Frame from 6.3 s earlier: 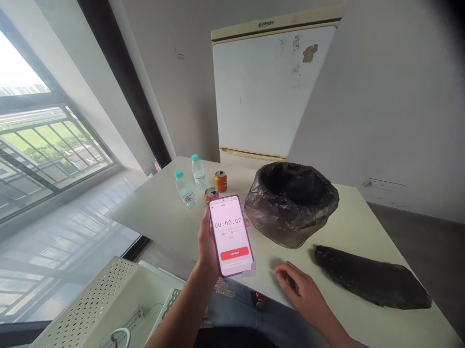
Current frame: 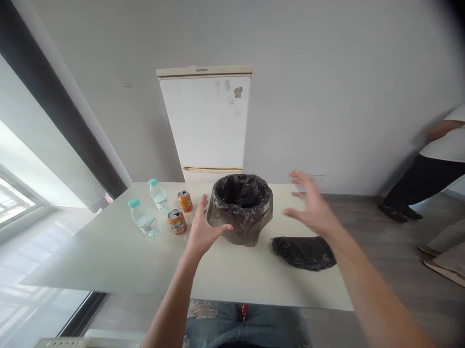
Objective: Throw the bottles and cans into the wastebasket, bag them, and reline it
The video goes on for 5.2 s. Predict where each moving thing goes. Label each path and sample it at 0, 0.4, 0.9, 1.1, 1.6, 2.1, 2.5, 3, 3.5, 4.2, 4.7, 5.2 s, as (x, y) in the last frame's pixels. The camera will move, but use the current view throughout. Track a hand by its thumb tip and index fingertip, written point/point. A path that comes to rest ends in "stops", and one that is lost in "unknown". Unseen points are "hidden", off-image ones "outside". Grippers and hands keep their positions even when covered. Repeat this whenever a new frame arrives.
clear water bottle with teal cap: (144, 219) (144, 219) (144, 219) (144, 219) (144, 219) (144, 219) (128, 206) (228, 172) (220, 180) (229, 190) (225, 193) (225, 193)
black trash bag liner: (241, 206) (241, 202) (234, 200) (233, 201) (223, 205) stops
mauve plastic wastebasket: (241, 214) (241, 211) (234, 209) (234, 210) stops
left hand: (231, 222)/(205, 192) (232, 220)/(217, 195) (226, 218)/(215, 196) (226, 220)/(212, 194) (184, 235)/(178, 231) (152, 216)/(131, 212) (147, 208)/(123, 198) (238, 225)/(189, 184) (232, 224)/(210, 203) (231, 226)/(206, 202) (162, 222)/(162, 217) (169, 197)/(156, 196)
right hand: (281, 203)/(287, 180) (250, 221)/(264, 186) (242, 220)/(257, 186) (245, 221)/(260, 188) (265, 252)/(270, 241) (257, 256)/(257, 252) (261, 259)/(260, 254) (248, 144)/(255, 156) (221, 172)/(233, 172) (236, 194)/(234, 190) (238, 193)/(233, 187) (234, 179)/(232, 178)

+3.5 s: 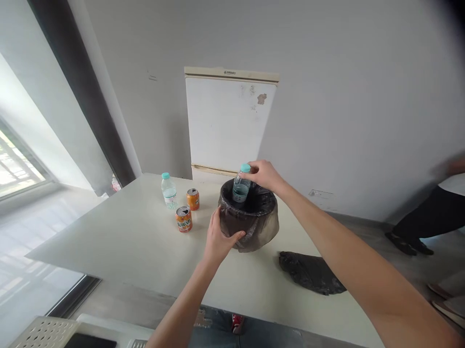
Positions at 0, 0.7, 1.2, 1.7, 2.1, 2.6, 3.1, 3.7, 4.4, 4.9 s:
clear water bottle with teal cap: (242, 185) (247, 195) (245, 199) (245, 199) (245, 199) (245, 199) (245, 199) (245, 199) (245, 194) (243, 194)
clear water bottle with teal cap: (169, 191) (169, 191) (169, 191) (168, 190) (193, 167) (268, 162) (259, 199) (259, 207) stops
left hand: (242, 230)/(222, 205) (241, 232)/(218, 204) (172, 217)/(172, 212) (178, 192)/(166, 189) (203, 179)/(191, 164) (246, 204)/(252, 198) (242, 217)/(246, 222) (228, 212)/(232, 213) (199, 208)/(202, 212) (184, 226)/(169, 216)
right hand: (239, 176)/(251, 178) (249, 200)/(247, 195) (251, 200)/(246, 192) (253, 185)/(250, 184) (243, 165)/(243, 142) (271, 143)/(284, 147) (258, 192)/(266, 192) (260, 211)/(260, 209) (248, 194)/(245, 191) (246, 189)/(244, 183)

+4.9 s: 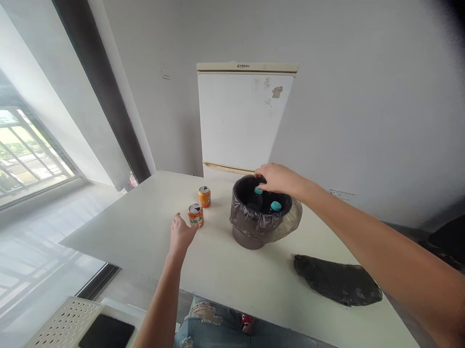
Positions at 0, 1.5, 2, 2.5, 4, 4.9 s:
orange soda can: (195, 216) (250, 198) hidden hidden hidden hidden
orange soda can: (205, 196) (205, 196) (205, 196) (205, 196) (259, 187) (251, 200)
left hand: (195, 222)/(181, 212) (257, 225)/(236, 197) (254, 223)/(236, 197) (207, 208)/(208, 205) (206, 210)/(207, 217) (203, 219)/(205, 223)
right hand: (260, 187)/(257, 181) (256, 206)/(250, 199) unknown

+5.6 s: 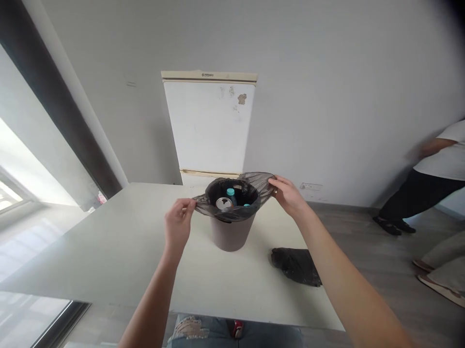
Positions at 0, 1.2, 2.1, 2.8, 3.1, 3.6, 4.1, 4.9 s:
left hand: (194, 202)/(196, 205) (208, 173)/(206, 174) (212, 161)/(214, 167) (243, 178)/(242, 175) (247, 181)/(246, 177) (236, 177)/(234, 174) (237, 180)/(235, 179) (233, 184)/(227, 184)
right hand: (268, 180)/(267, 184) (260, 200)/(258, 186) (275, 169)/(265, 177) (243, 169)/(246, 170) (239, 169)/(248, 173) (243, 188)/(244, 186) (241, 185)/(235, 187) (238, 188)/(236, 193)

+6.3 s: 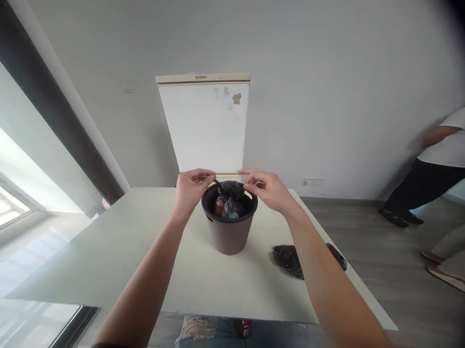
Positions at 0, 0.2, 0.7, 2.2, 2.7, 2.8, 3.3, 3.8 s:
orange soda can: (219, 207) (219, 207) (221, 189) (276, 119) hidden hidden hidden hidden
black trash bag liner: (230, 201) (228, 201) (232, 180) (266, 114) (289, 167) (292, 175) (276, 176) (282, 180)
left hand: (217, 177)/(215, 175) (232, 170)/(230, 166) (199, 199)/(203, 194) (227, 234)/(205, 205) (224, 232)/(203, 208) (223, 233)/(204, 209) (221, 234)/(204, 213) (220, 234)/(204, 214)
right hand: (243, 185)/(246, 191) (224, 181)/(225, 183) (222, 140)/(235, 146) outside/(337, 15) unknown

